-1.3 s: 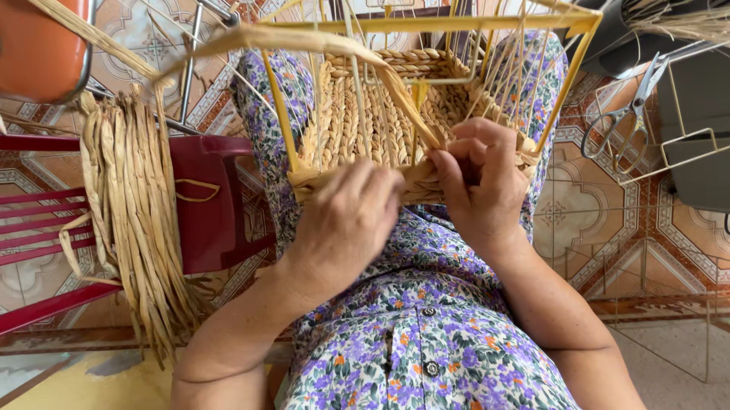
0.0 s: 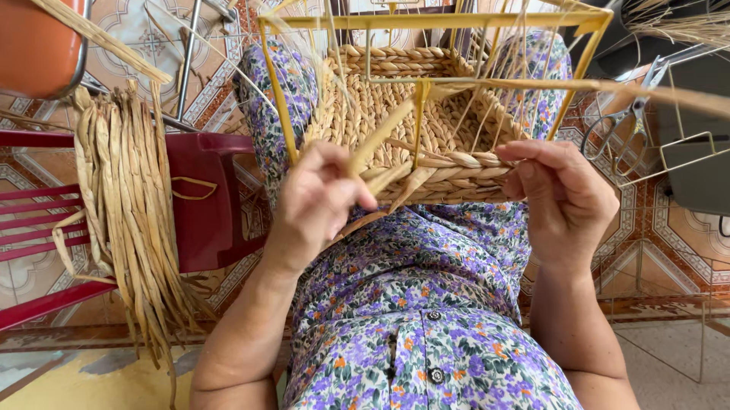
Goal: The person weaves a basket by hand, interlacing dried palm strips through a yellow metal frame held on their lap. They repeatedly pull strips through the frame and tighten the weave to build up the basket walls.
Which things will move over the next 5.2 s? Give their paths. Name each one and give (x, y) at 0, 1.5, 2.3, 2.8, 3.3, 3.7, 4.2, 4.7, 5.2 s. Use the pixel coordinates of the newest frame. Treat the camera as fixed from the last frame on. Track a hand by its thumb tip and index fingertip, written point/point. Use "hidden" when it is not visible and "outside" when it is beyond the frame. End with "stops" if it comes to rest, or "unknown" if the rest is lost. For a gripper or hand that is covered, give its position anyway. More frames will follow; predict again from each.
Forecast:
dried palm strip: (382, 131) (264, 205) (280, 190) (286, 185) (297, 173) (284, 175) (258, 156) (361, 143) (383, 193)
left hand: (357, 178)/(360, 162) (411, 165)/(408, 142) (407, 161)/(395, 158) (402, 149)/(386, 146) (425, 174)/(404, 159) (407, 188)/(385, 160) (388, 177)/(388, 157) (428, 144)/(424, 137) (370, 166)/(364, 148)
right hand: (522, 156)/(511, 150) (450, 163)/(453, 138) (448, 168)/(447, 124) (439, 172)/(438, 122) (452, 166)/(452, 115) (445, 163)/(457, 119) (426, 180)/(423, 153) (437, 151)/(441, 149) (425, 160)/(428, 151)

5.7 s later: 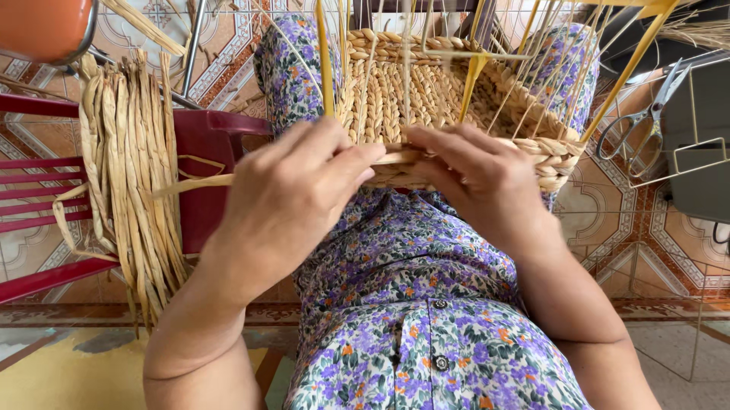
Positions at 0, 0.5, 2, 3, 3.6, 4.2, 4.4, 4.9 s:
woven basket with yellow metal frame: (445, 91) (450, 89) (452, 83) (431, 91) (445, 78) (432, 72) (437, 77) (452, 81)
dried palm strip: (211, 181) (418, 55) (428, 64) (348, 163) stops
dried palm strip: hidden hidden hidden hidden hidden (173, 144) (345, 247) (378, 163)
left hand: (373, 169)/(375, 147) (423, 100)/(424, 98) (417, 105)/(411, 91) (133, 132)/(116, 120) (138, 158)/(119, 159) (145, 179)/(158, 177) (207, 252)/(207, 230) (331, 182)/(335, 134)
right hand: (424, 161)/(424, 138) (436, 131)/(443, 126) (419, 131)/(429, 120) (548, 127)/(537, 118) (575, 141)/(559, 143) (472, 154)/(466, 135) (432, 200)/(429, 118) (435, 168)/(441, 165)

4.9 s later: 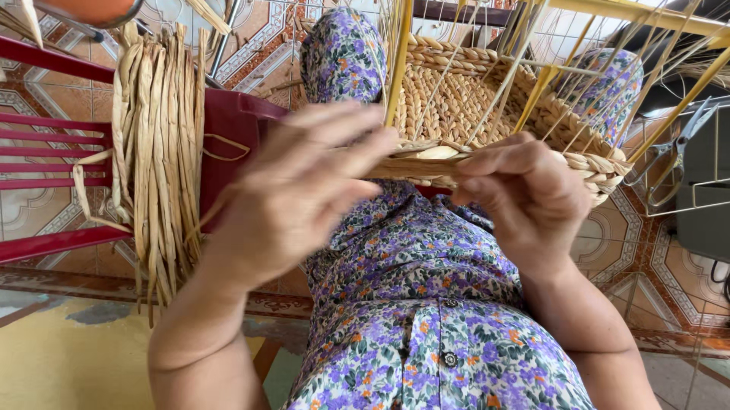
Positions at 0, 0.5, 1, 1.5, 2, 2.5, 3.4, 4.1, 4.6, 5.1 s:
woven basket with yellow metal frame: (496, 100) (502, 96) (501, 99) (501, 101) (502, 100) (499, 95) (498, 101) (501, 101) (512, 98) (513, 98)
dried palm strip: (433, 151) (381, 134) (335, 119) (330, 126) hidden hidden hidden hidden hidden hidden
dried palm strip: (416, 167) (275, 169) (289, 158) (293, 160) (292, 147) (403, 152) (279, 180) (383, 154) (331, 80) (332, 76)
left hand: (377, 179)/(389, 136) (426, 163)/(424, 135) (435, 162)/(441, 130) (436, 159)/(432, 149) (437, 152)/(437, 136) (372, 161)/(382, 139) (409, 160)/(400, 123) (371, 160)/(364, 142) (404, 138)/(387, 90) (375, 106)/(386, 98)
right hand: (469, 177)/(475, 175) (455, 133)/(467, 115) (462, 183)/(479, 176) (456, 194)/(472, 183) (465, 133)/(467, 132) (462, 138)/(464, 132) (417, 145)/(413, 134) (392, 154)/(393, 127) (414, 133)/(423, 114) (406, 121)/(411, 118)

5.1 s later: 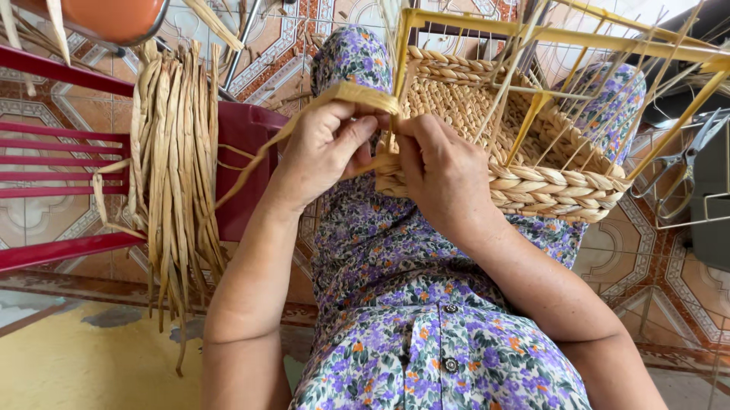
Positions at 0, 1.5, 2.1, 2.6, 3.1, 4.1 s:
woven basket with yellow metal frame: (502, 114) (475, 123) (484, 118) (488, 120) (486, 116) (513, 122)
dried palm strip: (331, 96) (345, 110) (289, 110) (270, 135) (275, 116) (248, 128)
left hand: (373, 122)/(384, 114) (330, 123)/(337, 124) (246, 98)/(256, 90) (204, 111)/(224, 99) (273, 140)/(283, 158) (387, 146)/(375, 140)
right hand: (402, 136)/(407, 133) (554, 171)/(546, 162) (471, 158)/(474, 143) (455, 118)/(469, 129) (507, 114)/(510, 124) (388, 151)/(406, 137)

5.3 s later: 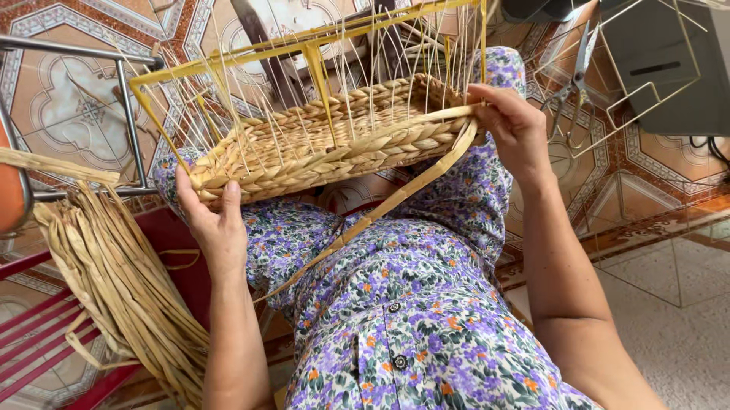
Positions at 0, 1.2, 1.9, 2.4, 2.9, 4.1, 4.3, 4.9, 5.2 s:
woven basket with yellow metal frame: (333, 120) (326, 118) (321, 116) (322, 114) (318, 116) (324, 115) (323, 112) (326, 113) (326, 106)
dried palm strip: (388, 205) (412, 179) (436, 164) (300, 182) (363, 77) (376, 128) (272, 197) (253, 195) (231, 205)
left hand: (234, 187)/(182, 167) (463, 74)/(467, 83) (451, 142)/(427, 128) (422, 109)/(414, 99) (434, 68)/(439, 62) (377, 88)/(350, 59) (407, 134)/(394, 111) (395, 136)/(422, 107) (398, 98)/(390, 84)
right hand: (479, 107)/(472, 90) (473, 86)/(471, 83) (460, 86)/(467, 86) (439, 107)/(436, 94) (445, 102)/(453, 93) (434, 106)/(428, 105) (426, 114)/(434, 104) (453, 72)/(462, 67) (421, 108)/(422, 98)

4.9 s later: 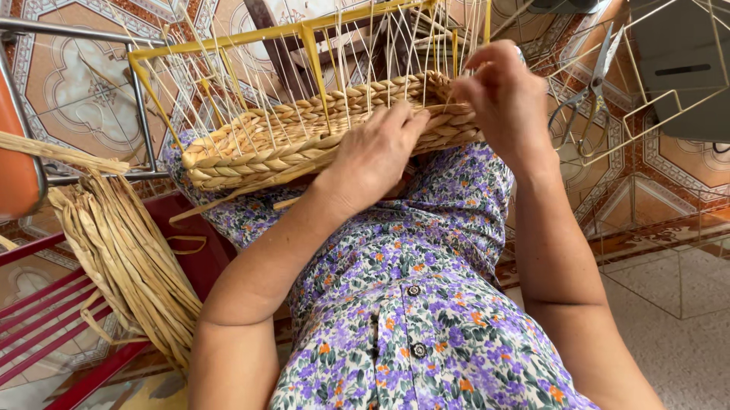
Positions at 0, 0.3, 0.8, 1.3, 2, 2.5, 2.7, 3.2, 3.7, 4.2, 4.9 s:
woven basket with yellow metal frame: (328, 112) (327, 109) (328, 110) (326, 107) (329, 101) (344, 100) (337, 98) (346, 96) (310, 113) (337, 111) (341, 110)
dried palm strip: (257, 187) (233, 198) (244, 193) (247, 194) (299, 177) (299, 177) (299, 177) (299, 177) (299, 177) (299, 177) (241, 218)
dried palm strip: hidden hidden hidden hidden hidden hidden hidden (81, 278) (154, 212) (229, 180) (238, 169)
left hand: (399, 137)/(428, 108) (400, 105)/(393, 91) (434, 79)/(429, 84) (359, 141)/(354, 130) (219, 158)/(185, 137) (163, 188)/(130, 175) (48, 227)/(28, 228) (46, 241)/(49, 240) (281, 201)/(279, 188) (366, 138)/(360, 117) (413, 132)/(408, 119)
right hand: (464, 73)/(473, 69) (427, 110)/(430, 100) (438, 97)/(436, 97) (428, 98)/(432, 100) (484, 68)/(486, 36) (490, 63)/(484, 40) (488, 60)/(483, 35) (494, 62)/(487, 42) (404, 203)/(414, 165) (395, 177)/(386, 146) (446, 133)/(440, 115)

